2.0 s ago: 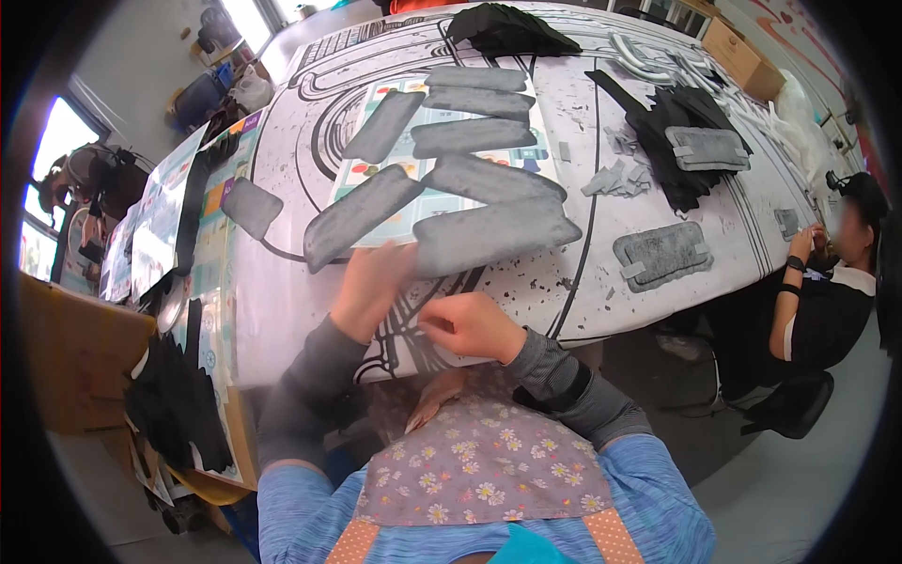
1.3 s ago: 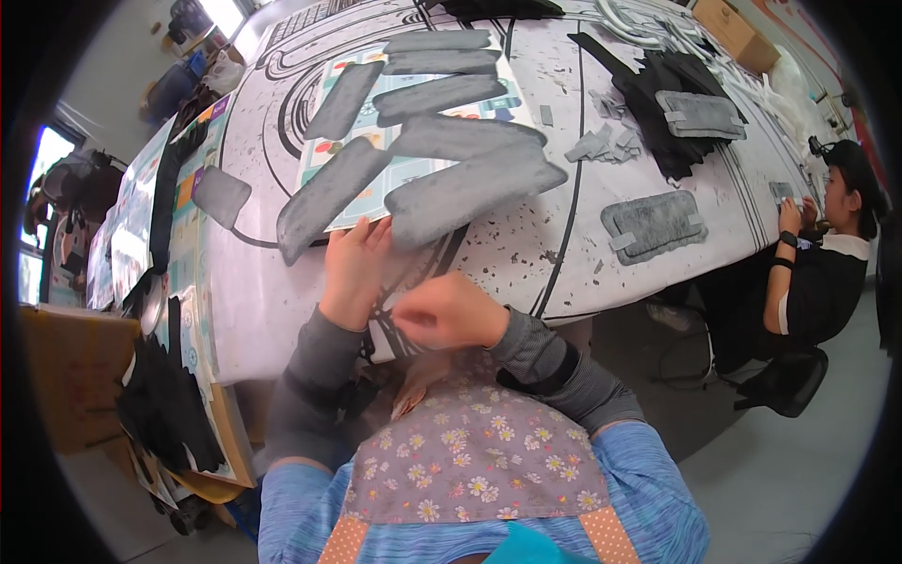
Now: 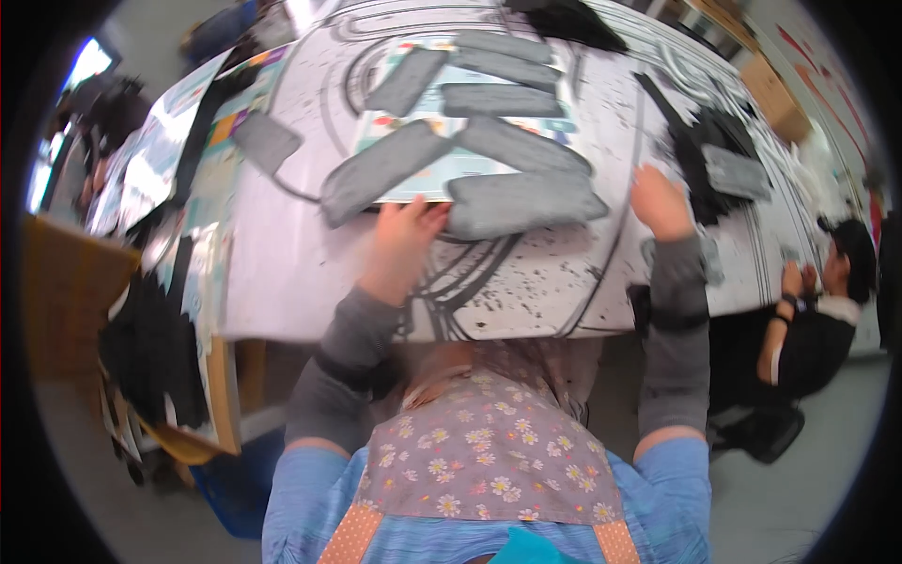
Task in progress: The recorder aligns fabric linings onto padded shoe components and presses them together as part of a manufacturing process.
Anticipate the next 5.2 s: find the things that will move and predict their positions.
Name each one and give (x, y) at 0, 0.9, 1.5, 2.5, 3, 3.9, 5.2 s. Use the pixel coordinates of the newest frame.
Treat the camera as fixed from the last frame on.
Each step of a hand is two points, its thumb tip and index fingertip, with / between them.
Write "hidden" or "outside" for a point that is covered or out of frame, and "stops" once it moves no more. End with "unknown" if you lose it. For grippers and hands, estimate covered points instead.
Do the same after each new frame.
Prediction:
gray padded shoe piece: (266, 142) (266, 142) (268, 145) (369, 290) (429, 289) (436, 301) (495, 310)
colorful printed board: (462, 130) (503, 176) stops
left hand: (420, 197)/(425, 188) (305, 187)/(293, 180) (280, 184)/(267, 181) (440, 349)/(432, 343) (251, 320)/(229, 307) (142, 395)/(134, 400) (333, 354)/(326, 340)
right hand: (632, 187)/(636, 178) (472, 328)/(462, 322) (468, 327)/(459, 318) (458, 336)/(445, 326) (523, 311)/(518, 305) (532, 312)/(542, 304) (547, 329)/(555, 322)

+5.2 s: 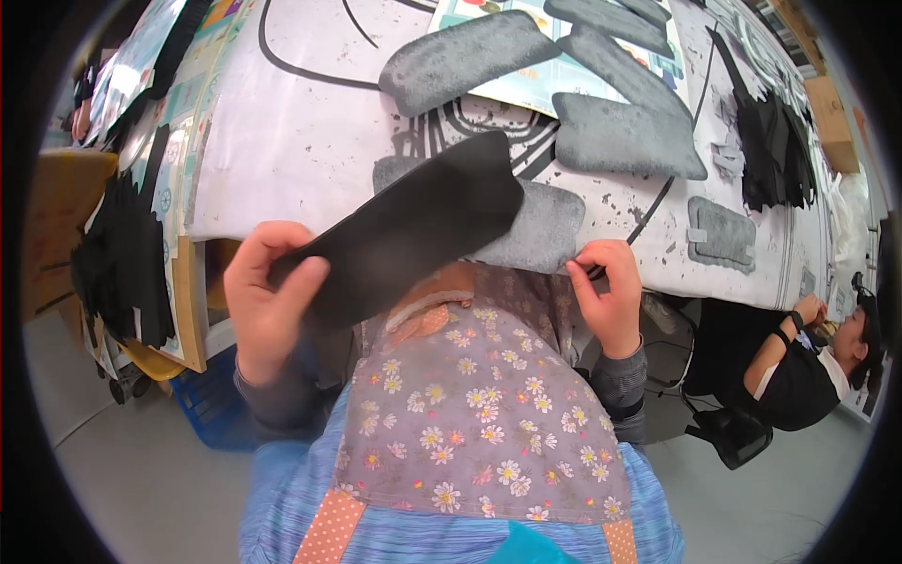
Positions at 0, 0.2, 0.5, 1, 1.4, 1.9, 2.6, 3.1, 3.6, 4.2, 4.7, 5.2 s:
gray padded shoe piece: (519, 230) (477, 213) (479, 214) (460, 185) stops
black fabric lining: (402, 233) (273, 379) (396, 329) (405, 293) (415, 296) (456, 290) (456, 225) stops
left hand: (308, 265)/(301, 246) (281, 296)/(281, 291) (344, 299)/(336, 288) (338, 282)/(333, 273) (334, 269)/(332, 258) (357, 288)/(356, 272) (383, 229)/(345, 230) (381, 228)/(349, 227) (386, 228)/(356, 226) (368, 220)/(337, 224) (377, 226)/(347, 229) (377, 225)/(350, 230)
right hand: (573, 264)/(586, 259) (576, 261)/(585, 254) (579, 262)/(585, 254) (604, 279)/(605, 266) (468, 329)/(452, 332) (551, 312)/(549, 299) (554, 235)/(559, 229) (556, 228)/(559, 224) (558, 230)/(559, 227) (543, 225)/(546, 226) (551, 233)/(552, 230) unknown

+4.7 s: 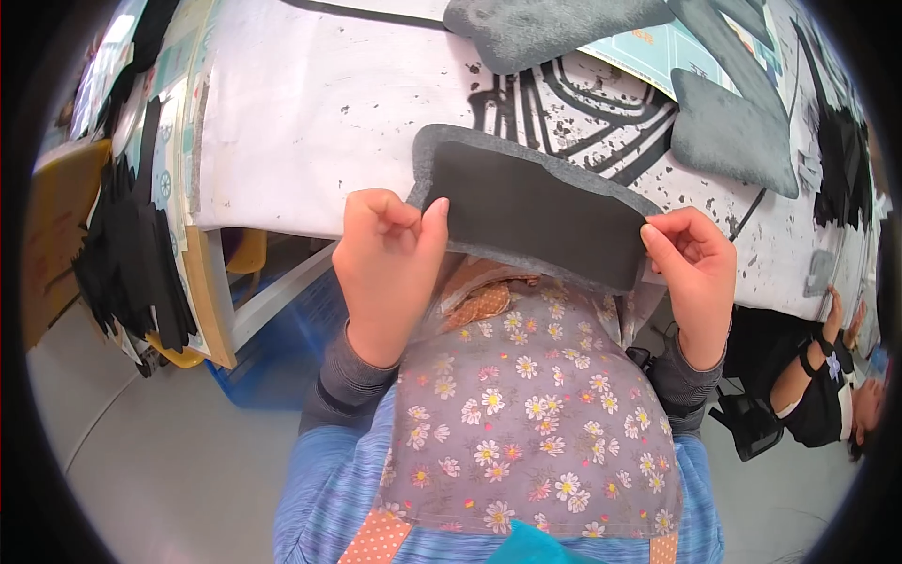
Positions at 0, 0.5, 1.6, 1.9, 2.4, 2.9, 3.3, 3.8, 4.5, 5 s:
black fabric lining: (536, 213) (537, 211) (512, 209) (509, 210) (518, 205) (513, 189) (546, 171) (547, 184) (490, 173) (514, 176)
left hand: (434, 206)/(397, 213) (436, 205)/(400, 214) (419, 196)/(385, 206) (413, 197)/(381, 208) (426, 194)/(392, 212) (431, 195)/(398, 205) (410, 202)/(393, 195) (402, 197)/(392, 184) (408, 205)/(403, 153) (391, 212)/(404, 143)

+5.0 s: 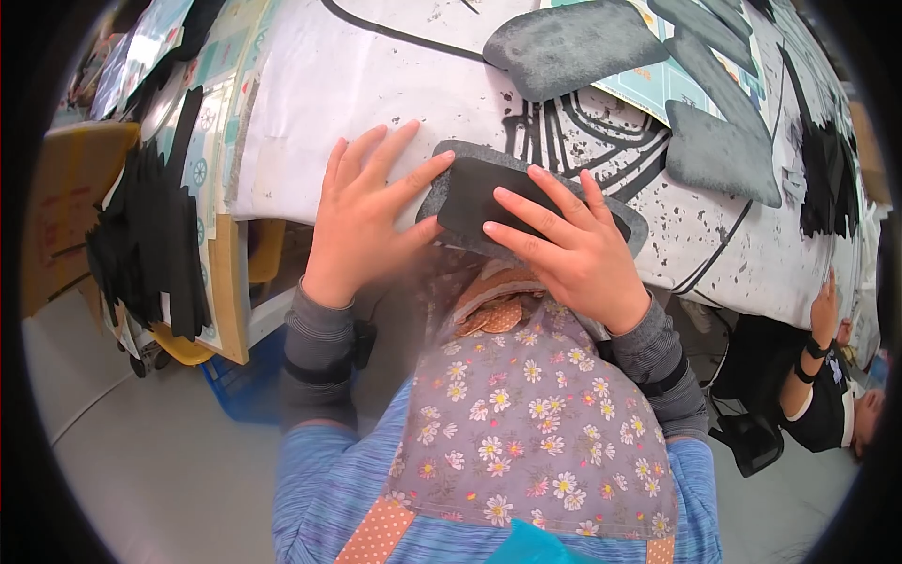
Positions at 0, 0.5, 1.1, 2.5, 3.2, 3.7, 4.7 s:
left hand: (427, 218)/(445, 157) (431, 218)/(444, 156) (520, 275)/(496, 174) (493, 248)/(509, 176) (551, 244)/(576, 183) (545, 241)/(573, 171) (531, 255)/(563, 179)
right hand: (533, 252)/(495, 227) (509, 267)/(486, 216) (498, 278)/(507, 186) (573, 282)/(626, 216) (542, 279)/(582, 202) (569, 267)/(612, 198) (566, 273)/(604, 203)

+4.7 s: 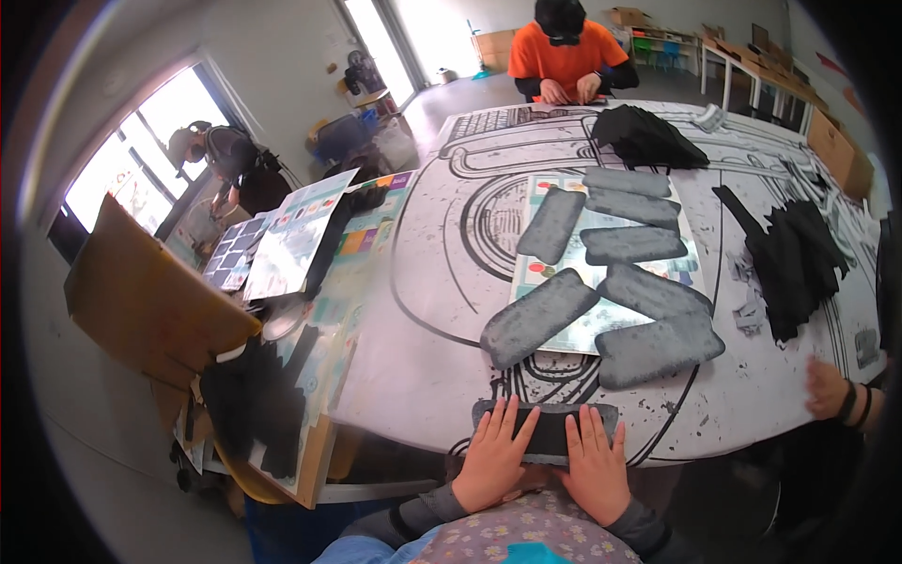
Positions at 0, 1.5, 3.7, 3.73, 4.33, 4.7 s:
glossy printed board: (299, 235) (299, 235) (275, 230) (272, 226) (272, 225) (285, 223)
left hand: (527, 464)/(537, 410) (522, 535)/(538, 528) (280, 261)/(279, 254) (275, 260)/(270, 251) (267, 260)/(263, 251) (281, 258)/(282, 253)
right hand: (558, 474)/(572, 420) (561, 470)/(572, 418) (574, 472)/(584, 422) (573, 472)/(583, 422) (579, 468)/(584, 421) (578, 466)/(583, 418)

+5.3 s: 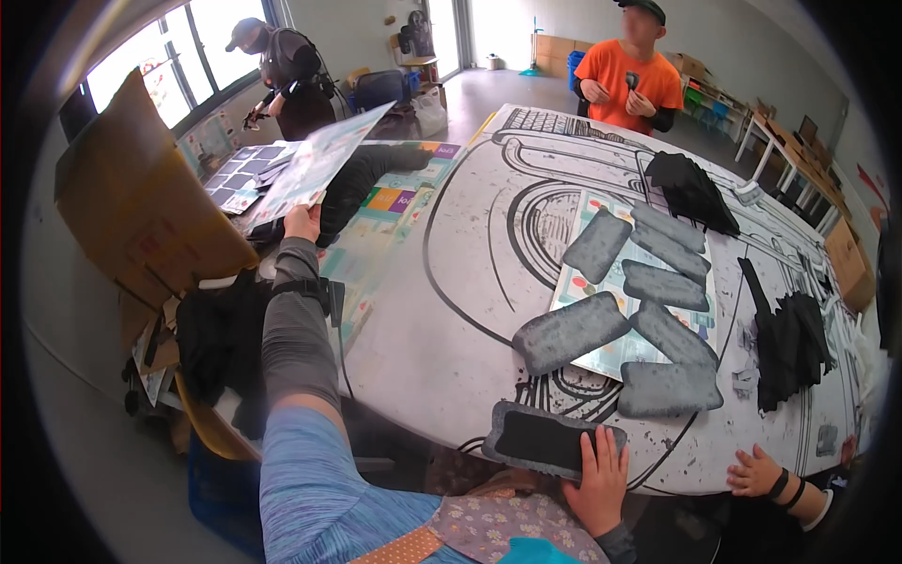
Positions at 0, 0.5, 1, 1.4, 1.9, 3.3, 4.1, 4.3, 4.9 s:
glossy printed board: (318, 164) (327, 180) stops
left hand: (302, 202)/(304, 196) (304, 204)/(304, 207) (522, 477)/(547, 440) (522, 470)/(545, 437) (523, 471)/(551, 430) (535, 472)/(555, 426) (535, 475)/(553, 429) (540, 477)/(554, 429) (465, 343)/(479, 299)
right hand: (567, 482)/(585, 438) (564, 478)/(582, 433) (560, 481)/(579, 434) (564, 479)/(598, 433) (527, 483)/(558, 431) (534, 481)/(568, 427) unknown

